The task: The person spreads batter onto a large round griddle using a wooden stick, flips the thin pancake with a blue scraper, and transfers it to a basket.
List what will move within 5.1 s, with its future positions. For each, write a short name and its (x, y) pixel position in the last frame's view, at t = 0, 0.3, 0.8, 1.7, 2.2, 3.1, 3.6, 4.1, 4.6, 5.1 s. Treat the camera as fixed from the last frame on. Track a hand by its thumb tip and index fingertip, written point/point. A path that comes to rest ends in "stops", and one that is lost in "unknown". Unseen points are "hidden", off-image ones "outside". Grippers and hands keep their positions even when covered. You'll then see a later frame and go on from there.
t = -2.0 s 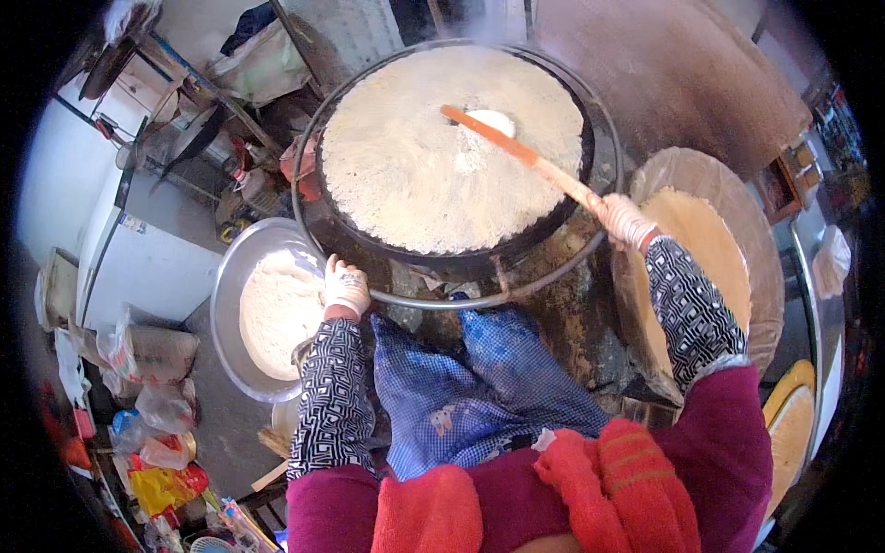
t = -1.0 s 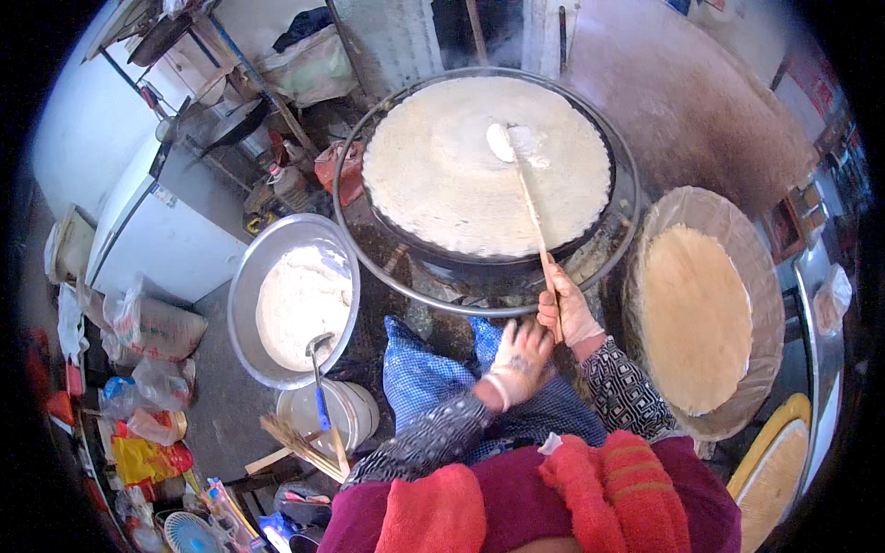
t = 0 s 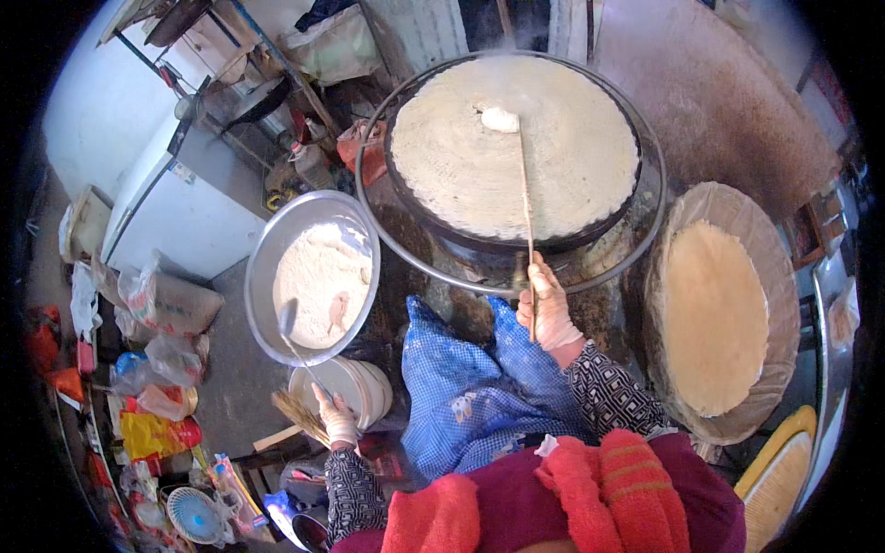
wooden spreading stick: (528, 221) (507, 221) (529, 260) (527, 222) (538, 175) (561, 190) (608, 171) (495, 202) (580, 167) (475, 224)
metal ladle with blue handle: (303, 362) (329, 287) (497, 173) (336, 309) (335, 334) stops
left hand: (336, 394)/(312, 382) (353, 326)/(331, 308) (507, 210)/(489, 181) (340, 327)/(343, 325) (346, 347)/(333, 334) (419, 283)/(415, 276) (487, 295)/(492, 271) (497, 300)/(492, 291) (486, 300)/(485, 285) (531, 303)/(535, 288)
right hand: (534, 268)/(530, 255) (523, 270)/(516, 255) (539, 325)/(529, 311) (588, 288)/(570, 275) (567, 243)/(565, 224) (584, 257)/(583, 238) (619, 234)/(619, 218) (538, 267)/(531, 253) (595, 227)/(594, 212) (538, 290)/(528, 264)

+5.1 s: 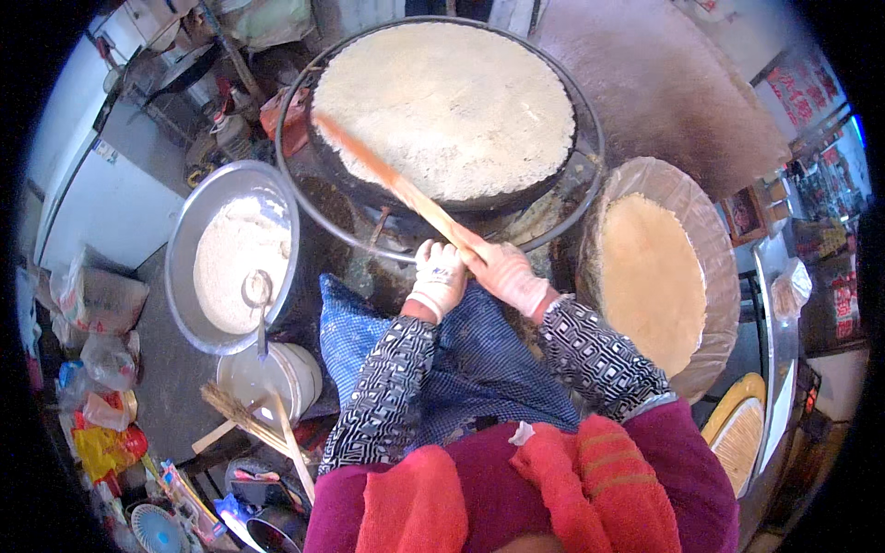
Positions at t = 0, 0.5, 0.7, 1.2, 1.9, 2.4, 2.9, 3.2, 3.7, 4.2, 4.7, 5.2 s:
wooden spreading stick: (401, 189) (518, 120) (535, 93) (563, 136) (341, 395) (298, 417) (298, 417) (298, 417) (298, 417) hidden hidden hidden
long curved wooden stick: (293, 445) (293, 445) (293, 445) (293, 445) (293, 445) (302, 422) (329, 252) (504, 152) (531, 206) (513, 256) (387, 271) (499, 210)
left hand: (460, 272)/(465, 257) (364, 268)/(365, 260) (329, 248)/(330, 248) (324, 224)/(323, 224) (481, 383)/(474, 354) (478, 390)/(476, 370) (473, 378)/(472, 368) (468, 383)/(471, 366) (561, 330)/(573, 287) (518, 272)/(512, 208) (392, 266)/(364, 210) (496, 203)/(496, 152)
right hand: (468, 258)/(457, 230) (565, 184)/(558, 165) (570, 146)/(566, 132) (594, 212)/(593, 193) (409, 429)/(401, 416) (312, 478)/(328, 479) (611, 427)/(571, 427) (531, 334)/(526, 326) (569, 366)/(569, 345) (564, 376)/(560, 347) (484, 359)/(478, 323) (540, 314)/(531, 291)

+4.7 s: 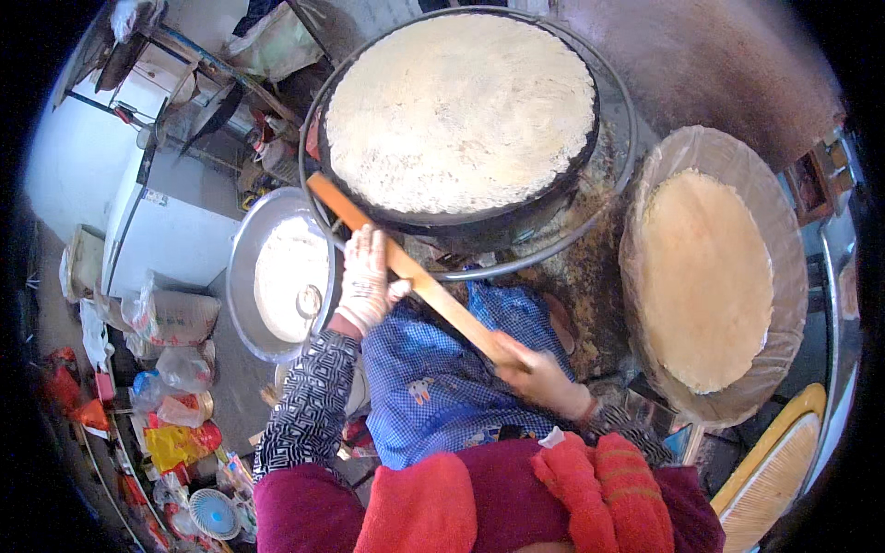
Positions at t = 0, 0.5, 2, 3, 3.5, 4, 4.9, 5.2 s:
long curved wooden stick: (419, 281) (519, 202) (567, 229) (384, 267) (575, 209) (405, 229) (440, 227) (489, 293)
left hand: (412, 280)/(378, 230) (516, 205)/(510, 148) (567, 249)/(558, 180) (371, 258)/(343, 219) (580, 209)/(563, 163) (412, 224)/(384, 181) (535, 317)/(525, 301) (507, 338)/(494, 288)
right hand: (502, 372)/(499, 334) (556, 329)/(556, 299) (596, 388)/(608, 352) (458, 344)/(452, 310) (592, 336)/(592, 310) (484, 321)/(478, 292) (516, 313)/(516, 285) (582, 406)/(586, 373)

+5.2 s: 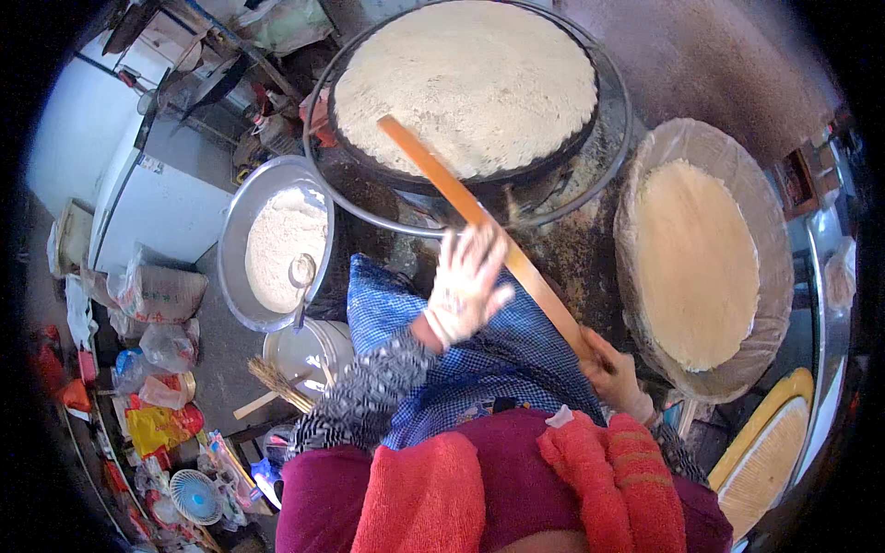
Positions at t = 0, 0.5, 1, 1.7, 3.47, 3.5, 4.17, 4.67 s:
long curved wooden stick: (498, 242) (567, 206) (496, 144) (426, 219) (509, 195) (517, 188) (457, 136) (368, 296)
left hand: (513, 291)/(502, 239) (566, 202)/(564, 152) (491, 135)/(481, 97) (425, 216)/(393, 158) (524, 238)/(511, 195) (521, 218)/(508, 174) (442, 121)/(424, 95) (239, 255)/(243, 251)
right hand: (584, 366)/(586, 333) (582, 327)/(578, 303) (539, 229)/(531, 215) (503, 326)/(505, 295) (580, 321)/(582, 291) (586, 331)/(590, 300) (512, 205)/(504, 194) (503, 327)/(485, 298)

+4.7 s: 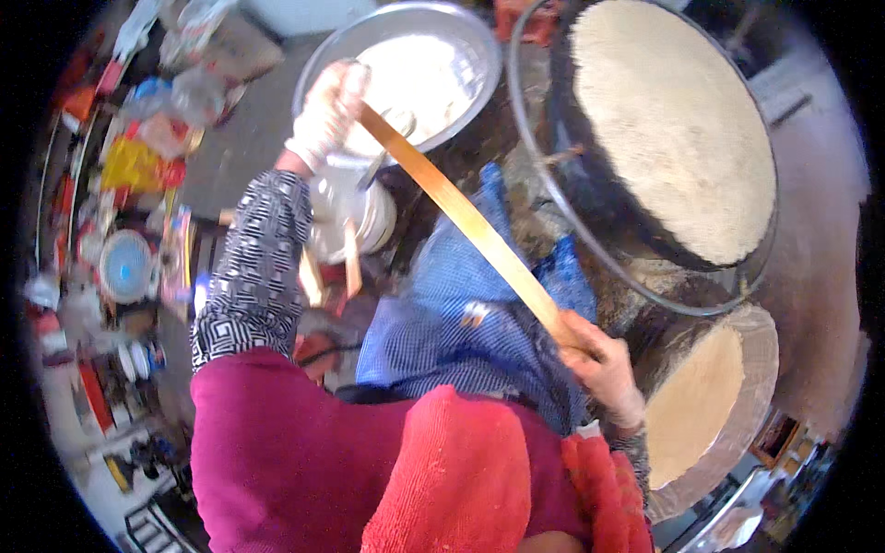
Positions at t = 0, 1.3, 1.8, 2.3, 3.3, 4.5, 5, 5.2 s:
long curved wooden stick: (463, 214) hidden hidden hidden (338, 340) stops
blue scraper: hidden (533, 479) (637, 237) (628, 233) (624, 200) (620, 165) (624, 161) (620, 156)
large round griddle with ring handle: (664, 141) (664, 141) (664, 141) (667, 140) (694, 163) stops
large thin pancake: (673, 131) (673, 131) (673, 131) (673, 131) (673, 131) (693, 125) (717, 139) (718, 133)
left hand: (368, 67)/(370, 65) (506, 230)/(521, 211) (490, 198)/(504, 175) (500, 75)/(515, 61) (518, 233)/(509, 190) (512, 236)/(504, 202) (474, 104)/(484, 69) (491, 63)/(515, 38)
right hand: (563, 354)/(569, 316) (528, 479)/(538, 480) (649, 269)/(658, 244) (640, 250)/(644, 226) (653, 216)/(652, 208) (642, 194)/(638, 178) stops

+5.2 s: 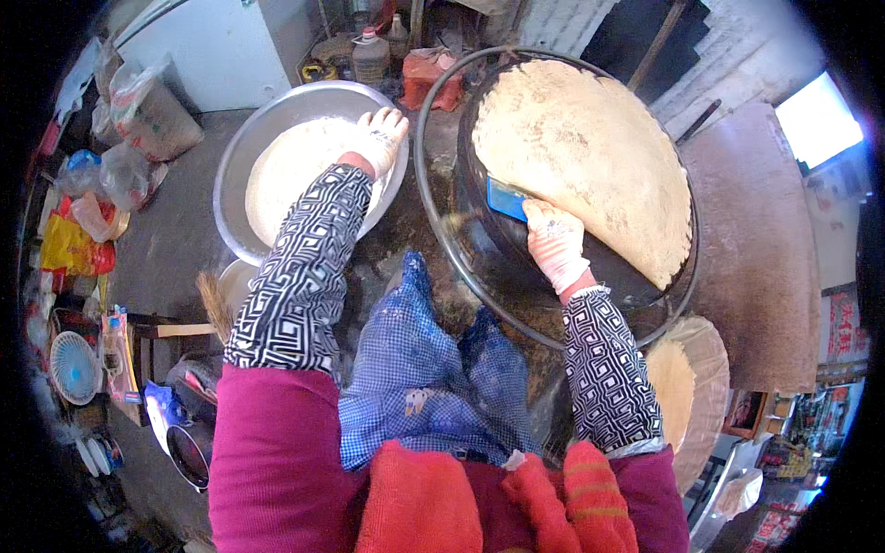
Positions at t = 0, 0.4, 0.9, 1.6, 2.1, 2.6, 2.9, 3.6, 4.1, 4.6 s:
blue scraper: (507, 200) (511, 198) (506, 200) (538, 186) (541, 182) (547, 181) (568, 185) (625, 325) (584, 477) outside
large round griddle with ring handle: (573, 182) (592, 201) (642, 217) (635, 268) (635, 268) (635, 268) (635, 268) (635, 268) (622, 354) (595, 294)
large thin pancake: (586, 158) (600, 172) (601, 176) (621, 192) (626, 200) (628, 206) (636, 205) (586, 248) (598, 276) (598, 276)
left hand: (388, 149)/(406, 124) (464, 276)/(457, 278) (465, 314)/(471, 289) (509, 446)/(526, 432) (506, 428)/(504, 411) (498, 435)/(497, 421) (501, 442)/(499, 428) (486, 452)/(485, 446) (517, 453)/(532, 439) (478, 340)/(482, 311)
right hand: (536, 222)/(528, 209) (534, 222)/(531, 208) (528, 219)/(525, 203) (554, 208)/(551, 202) (558, 202)/(555, 199) (560, 201)/(560, 195) (578, 201)/(577, 196) (630, 338)/(634, 327) outside outside

